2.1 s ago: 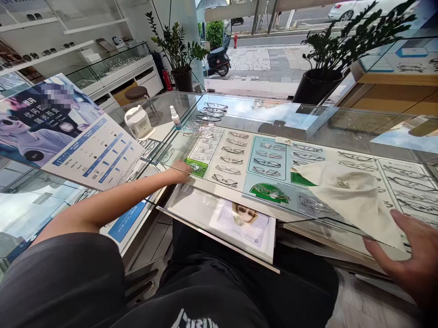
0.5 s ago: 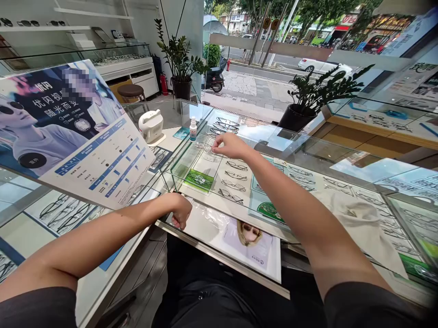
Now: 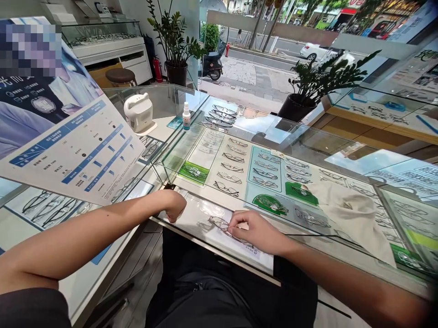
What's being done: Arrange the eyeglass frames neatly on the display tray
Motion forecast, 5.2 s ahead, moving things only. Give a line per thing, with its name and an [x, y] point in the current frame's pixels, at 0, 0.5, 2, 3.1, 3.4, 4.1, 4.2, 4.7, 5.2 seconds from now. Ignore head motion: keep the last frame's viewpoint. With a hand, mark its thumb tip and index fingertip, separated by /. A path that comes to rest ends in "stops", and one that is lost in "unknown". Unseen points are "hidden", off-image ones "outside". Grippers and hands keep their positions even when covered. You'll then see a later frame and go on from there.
thin light-rimmed eyeglasses: [224, 228] [217, 174] [200, 159] stops
thin dark-rimmed eyeglasses: [218, 122] [218, 122] [218, 122] [218, 122] [218, 122] [218, 122] [218, 122] [213, 120] [212, 168]
right hand: [228, 231]/[230, 236] [218, 173]/[217, 177] [199, 159]/[201, 163] [193, 177]/[189, 177] [202, 214]/[195, 216] [215, 124]/[218, 124] [213, 125]/[216, 126] [214, 126]/[215, 127] [219, 172]/[218, 176]

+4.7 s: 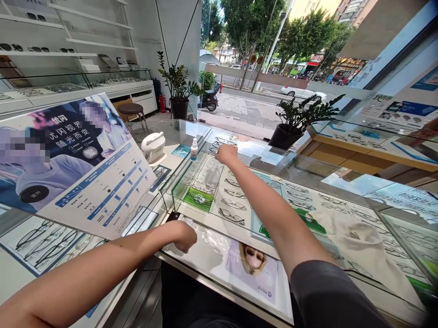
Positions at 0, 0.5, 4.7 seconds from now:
thin dark-rimmed eyeglasses: [216, 150] [225, 200] [210, 170]
left hand: [183, 255]/[182, 253] [182, 245]/[185, 246] [175, 261]/[178, 258]
right hand: [218, 156]/[218, 156] [227, 202]/[228, 206] [224, 248]/[213, 252]

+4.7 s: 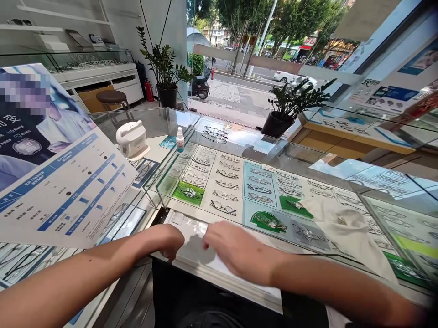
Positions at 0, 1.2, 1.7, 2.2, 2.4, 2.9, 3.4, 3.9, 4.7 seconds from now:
black-rimmed eyeglasses: [214, 138] [212, 138] [219, 258] [201, 193] [201, 172] [207, 153] [205, 153] [205, 153] [202, 157]
left hand: [165, 258]/[167, 256] [168, 255]/[167, 255] [166, 254]/[169, 253] [167, 251]/[171, 255] [166, 254]/[168, 259] [172, 257]/[176, 256] [173, 257]/[175, 257] stops
right hand: [212, 245]/[201, 250] [216, 141]/[216, 144] [233, 259]/[231, 262] [205, 198]/[201, 198] [202, 176]/[199, 176] [209, 157]/[206, 156] [206, 157]/[203, 158] [202, 156]/[202, 158] [200, 167]/[200, 170]

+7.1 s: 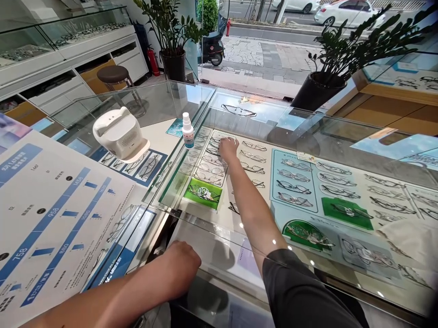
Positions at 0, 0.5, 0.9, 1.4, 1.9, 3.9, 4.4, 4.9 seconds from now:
dark oval-rimmed eyeglasses: [238, 110] [238, 110] [238, 110] [238, 110] [232, 107] [227, 150] [223, 138] [223, 139]
left hand: [184, 274]/[188, 273] [181, 278]/[185, 274] [178, 279]/[183, 277] [176, 284]/[181, 283] [181, 276]/[183, 276] [180, 283]/[188, 273] [189, 272]/[188, 267] [198, 279]/[192, 270]
right hand: [222, 145]/[218, 144] [209, 159]/[204, 156] [210, 244]/[205, 246] [253, 197]/[245, 200] [236, 116]/[235, 116] [211, 158]/[223, 146] [219, 135]/[221, 136] [221, 137]/[221, 139]

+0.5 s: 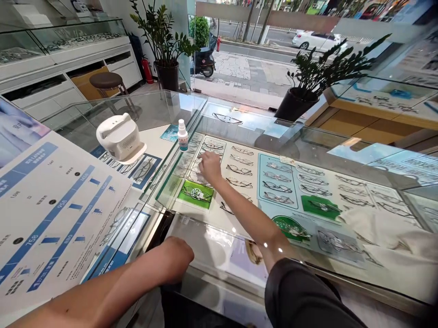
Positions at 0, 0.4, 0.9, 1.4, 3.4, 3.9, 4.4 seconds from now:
dark oval-rimmed eyeglasses: [227, 118] [227, 118] [227, 118] [222, 116] [218, 153] [215, 143] [215, 144]
left hand: [176, 272]/[179, 270] [172, 275]/[177, 273] [170, 279]/[176, 278] [176, 272]/[178, 272] [174, 279]/[182, 270] [183, 269]/[182, 265] [192, 272]/[186, 266]
right hand: [202, 162]/[197, 160] [203, 239]/[198, 241] [238, 190]/[232, 192] [225, 124]/[224, 124] [204, 161]/[214, 150] [210, 141]/[213, 142] [213, 142]/[213, 144]

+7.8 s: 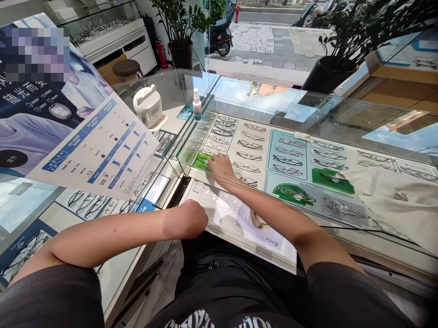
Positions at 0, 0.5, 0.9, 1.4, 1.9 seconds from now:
left hand: [195, 230]/[193, 228] [195, 227]/[193, 228] [196, 227]/[194, 225] [203, 219]/[220, 202] [228, 196]/[228, 159]
right hand: [211, 165]/[209, 167] [205, 164]/[203, 166] [205, 170]/[203, 172] [352, 203]/[329, 199] [431, 199]/[421, 197]

